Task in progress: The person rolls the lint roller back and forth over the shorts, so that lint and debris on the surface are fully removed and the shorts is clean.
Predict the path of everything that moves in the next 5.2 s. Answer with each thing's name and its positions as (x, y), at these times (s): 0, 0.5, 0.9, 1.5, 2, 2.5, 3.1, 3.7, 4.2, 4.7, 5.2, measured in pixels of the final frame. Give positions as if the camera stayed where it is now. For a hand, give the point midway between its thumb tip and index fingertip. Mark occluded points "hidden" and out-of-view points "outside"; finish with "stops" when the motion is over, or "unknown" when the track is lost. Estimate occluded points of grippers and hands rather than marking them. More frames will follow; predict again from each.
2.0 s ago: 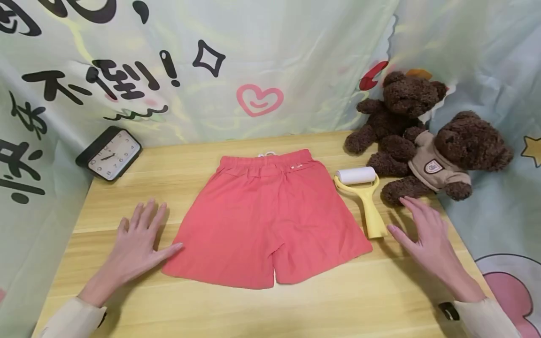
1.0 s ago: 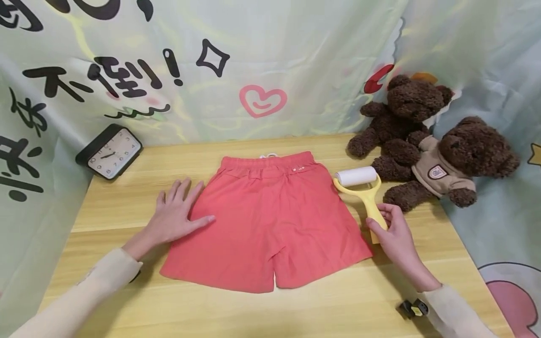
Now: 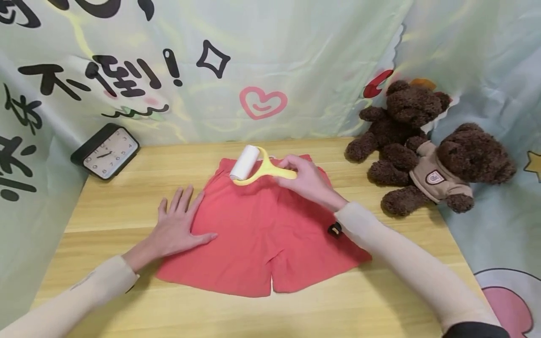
yellow lint roller: (261, 167) (228, 169) (230, 172) (249, 173) (269, 173) (282, 172) (304, 170) (333, 170) (348, 171) (358, 172) (335, 173)
right hand: (282, 176) (248, 177) (249, 179) (268, 180) (289, 176) (302, 175) (325, 172) (355, 172) (371, 172) (381, 174) (355, 182)

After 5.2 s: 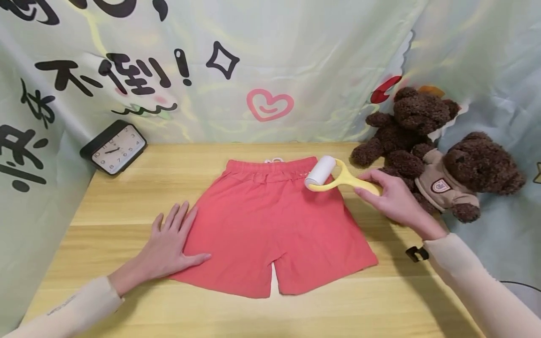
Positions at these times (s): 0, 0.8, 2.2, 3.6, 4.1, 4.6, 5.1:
yellow lint roller: (340, 177) (256, 195) (229, 204) (293, 205) (321, 203) (349, 203) (374, 205)
left hand: (207, 231) (194, 247) stops
right hand: (360, 186) (275, 207) (248, 210) (315, 205) (343, 207) (373, 207) (401, 208)

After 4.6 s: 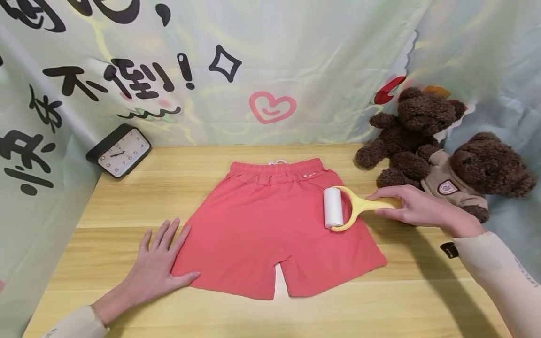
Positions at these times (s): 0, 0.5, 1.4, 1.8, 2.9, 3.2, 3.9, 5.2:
yellow lint roller: (353, 206) (378, 207) (349, 195) (294, 207) (207, 225) (211, 227) (241, 230) (306, 230)
left hand: (197, 250) (198, 250) (190, 254) (178, 251) (167, 243) stops
right hand: (377, 209) (406, 210) (376, 205) (317, 217) (228, 232) (232, 235) (264, 235) (332, 231)

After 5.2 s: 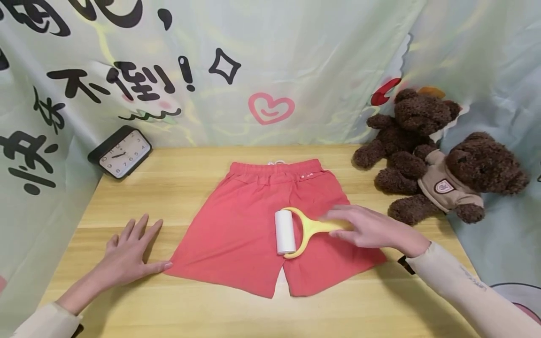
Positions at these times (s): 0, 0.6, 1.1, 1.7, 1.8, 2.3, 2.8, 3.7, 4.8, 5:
yellow lint roller: (304, 229) (331, 227) (357, 223) (384, 223) (388, 224) (404, 217) (391, 209) (264, 228) (191, 254) (193, 256)
right hand: (330, 229) (355, 227) (382, 223) (412, 224) (417, 224) (436, 219) (422, 214) (288, 240) (215, 268) (217, 272)

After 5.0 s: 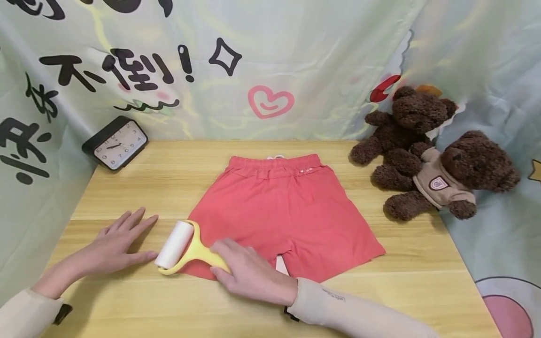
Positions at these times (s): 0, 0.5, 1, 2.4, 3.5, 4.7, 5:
yellow lint roller: (191, 249) (203, 252) (208, 253) (238, 258) (292, 256) (347, 254) (365, 253)
right hand: (215, 265) (229, 268) (234, 268) (264, 268) (320, 262) (378, 258) (397, 259)

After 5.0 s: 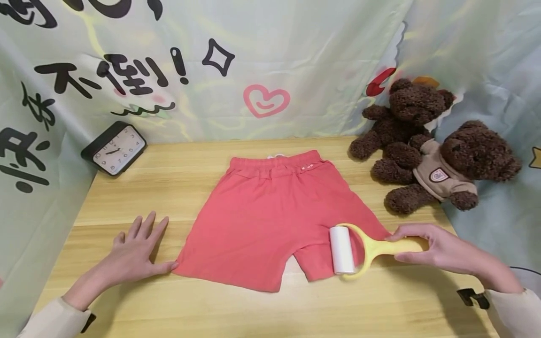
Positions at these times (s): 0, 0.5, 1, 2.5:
yellow lint roller: (366, 249) (393, 252) (420, 254) (411, 208)
left hand: (174, 242) (174, 242) (174, 242) (229, 211)
right hand: (398, 254) (426, 255) (454, 260) (436, 230)

